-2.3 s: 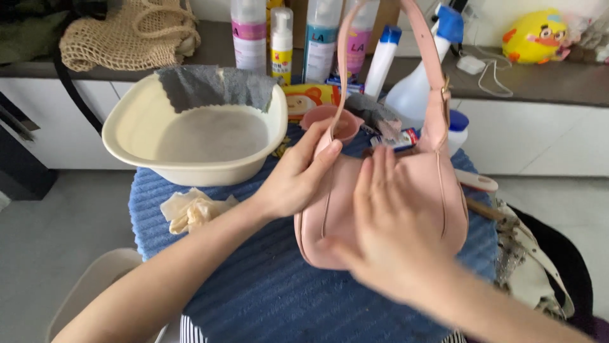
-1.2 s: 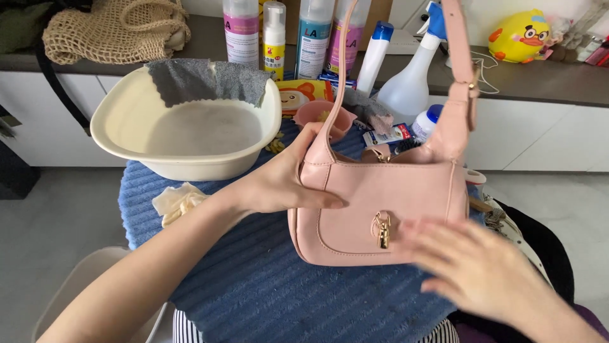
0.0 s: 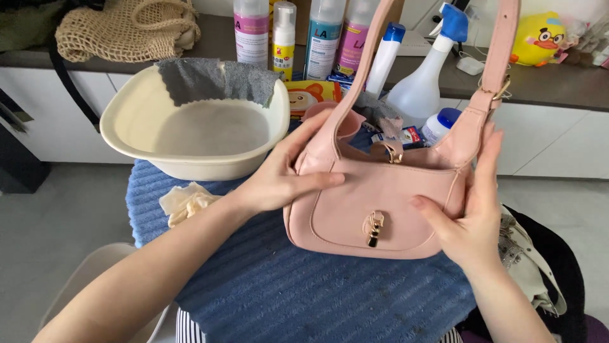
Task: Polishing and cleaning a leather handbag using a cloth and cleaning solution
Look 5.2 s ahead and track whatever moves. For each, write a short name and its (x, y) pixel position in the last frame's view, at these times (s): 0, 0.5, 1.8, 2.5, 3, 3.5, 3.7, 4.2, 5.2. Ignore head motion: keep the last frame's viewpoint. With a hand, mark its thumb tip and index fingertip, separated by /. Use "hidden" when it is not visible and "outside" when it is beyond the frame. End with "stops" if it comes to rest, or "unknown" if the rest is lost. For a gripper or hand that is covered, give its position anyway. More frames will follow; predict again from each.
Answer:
pink leather handbag: (379, 205) (382, 202) (379, 195) (385, 193) (382, 222) (368, 220) (368, 222) (381, 210) (396, 75)
left hand: (340, 179)/(343, 109) (381, 245)/(394, 166) (388, 327)/(388, 244) (363, 175)/(329, 100) (332, 205)/(364, 194) (338, 130)/(344, 123) (363, 175)/(371, 156) (345, 209)/(337, 171) (309, 93)/(315, 89)
right hand: (417, 196)/(499, 136) (413, 207)/(420, 179) (423, 203)/(423, 175) (419, 211)/(422, 174) (409, 229)/(411, 196) (410, 200)/(422, 167) (417, 197)/(422, 170) (427, 184)/(432, 172) (432, 128)/(383, 85)

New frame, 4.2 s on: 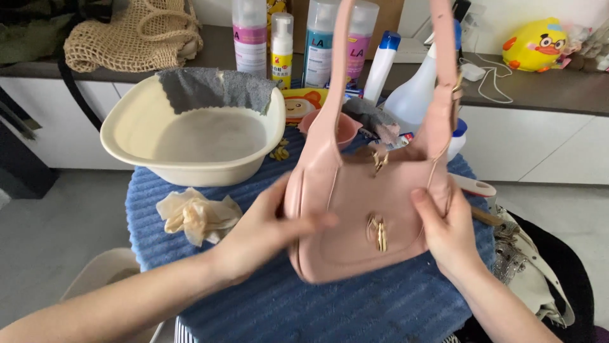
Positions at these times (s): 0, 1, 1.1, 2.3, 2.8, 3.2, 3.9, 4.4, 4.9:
pink leather handbag: (369, 214) (378, 81) (371, 79) (392, 183) (369, 195) (374, 198) (372, 198) (368, 199) (372, 195)
left hand: (328, 213)/(325, 176) (293, 99)/(303, 95) (289, 100)/(304, 96) (348, 154)/(328, 142) (346, 140)/(347, 115) (404, 81)/outside (335, 71)/(365, 21) (365, 188)/(347, 132) (356, 194)/(332, 116)
right hand: (417, 189)/(423, 176) (409, 133)/(367, 91) (374, 138)/(351, 103) (425, 154)/(490, 110) (447, 146)/(461, 175) (477, 117)/(513, 135) (500, 88)/(488, 92) (449, 154)/(509, 130) (386, 192)/(406, 156)

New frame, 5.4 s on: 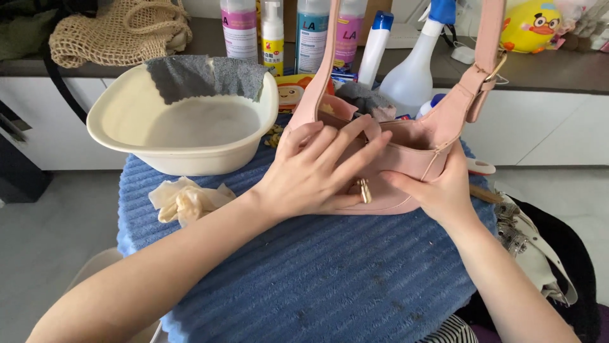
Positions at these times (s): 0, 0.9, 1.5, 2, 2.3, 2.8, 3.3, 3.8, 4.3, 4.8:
pink leather handbag: (373, 171) (369, 171) (364, 174) (361, 165) stops
left hand: (373, 184)/(386, 133) (375, 172)/(376, 139) (356, 158)/(363, 152) (344, 132)/(348, 152) (352, 134)/(357, 145) (369, 189)/(366, 147) (372, 174)/(356, 156) (369, 159)/(367, 132) (377, 179)/(371, 138) (364, 162)/(362, 150)
right hand: (387, 170)/(420, 127) (358, 186)/(375, 166) (348, 184)/(368, 170) (347, 179)/(359, 179) (348, 184)/(364, 179) (359, 189)/(371, 178) (364, 183)/(374, 182) (364, 182)/(376, 179) (364, 184)/(363, 178) (364, 182)/(363, 179)

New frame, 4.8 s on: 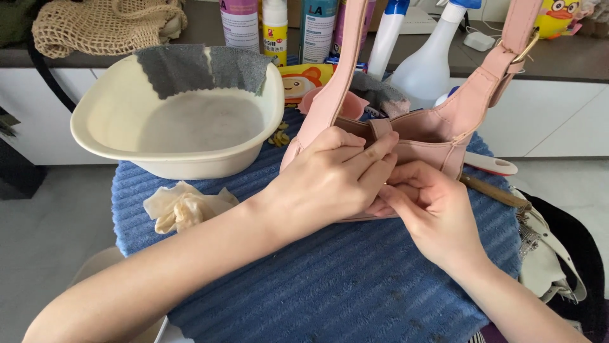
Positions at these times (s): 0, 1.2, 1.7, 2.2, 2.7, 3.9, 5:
left hand: (383, 170)/(381, 156) (393, 187)/(375, 162) (374, 170)/(388, 164) (364, 158)/(355, 104) (348, 167)/(339, 112) (326, 200)/(296, 166) (324, 204)/(299, 166)
right hand: (380, 190)/(379, 186) (379, 219)/(391, 167) (440, 178)/(496, 105) (403, 197)/(398, 153) (411, 151)/(429, 117) (512, 98)/(466, 114) (473, 138)/(481, 139)

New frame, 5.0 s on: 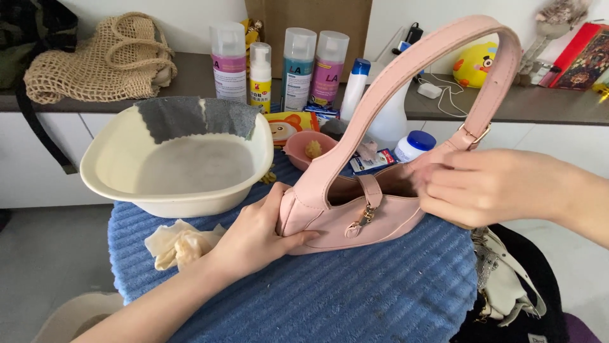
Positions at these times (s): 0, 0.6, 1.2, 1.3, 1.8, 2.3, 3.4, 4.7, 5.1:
pink leather handbag: (354, 213) (355, 213) (361, 227) (359, 224) (344, 223) (334, 216) (335, 222) (332, 224) (346, 227)
left hand: (315, 237)/(292, 205) (316, 236)/(293, 203) (395, 229)/(375, 212) (410, 214)/(396, 208) (330, 139)/(306, 178) (317, 129)/(305, 162) (358, 193)/(359, 201) (346, 188)/(338, 180) (344, 227)/(352, 166)
right hand: (426, 181)/(432, 181) (441, 142)/(430, 162) (409, 216)/(412, 200) (403, 203)/(403, 198) (342, 229)/(339, 185) (314, 172)/(317, 153) (386, 216)/(363, 152) (360, 207)/(363, 198) (333, 257)/(358, 183)

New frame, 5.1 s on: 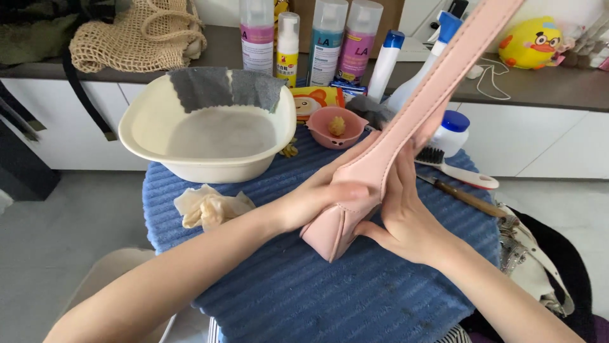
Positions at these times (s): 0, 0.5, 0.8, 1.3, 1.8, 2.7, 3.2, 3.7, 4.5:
pink leather handbag: (366, 195) (379, 192) (389, 194) (398, 206) (392, 217) (494, 148) (526, 175) (387, 212) (385, 220)
left hand: (365, 192)/(378, 135) (373, 271)/(353, 179) (410, 289)/(385, 181) (384, 148)/(379, 94) (374, 156)/(368, 139) (411, 142)/(380, 128) (452, 152)/(417, 133) (363, 181)/(338, 122) (389, 101)/(369, 109)
right hand: (351, 227)/(383, 153) (384, 254)/(374, 191) (396, 228)/(393, 184) (399, 229)/(397, 198) (439, 226)/(432, 196) (496, 179)/(480, 145) (499, 206)/(472, 162) (434, 226)/(437, 181) (457, 193)/(513, 55)

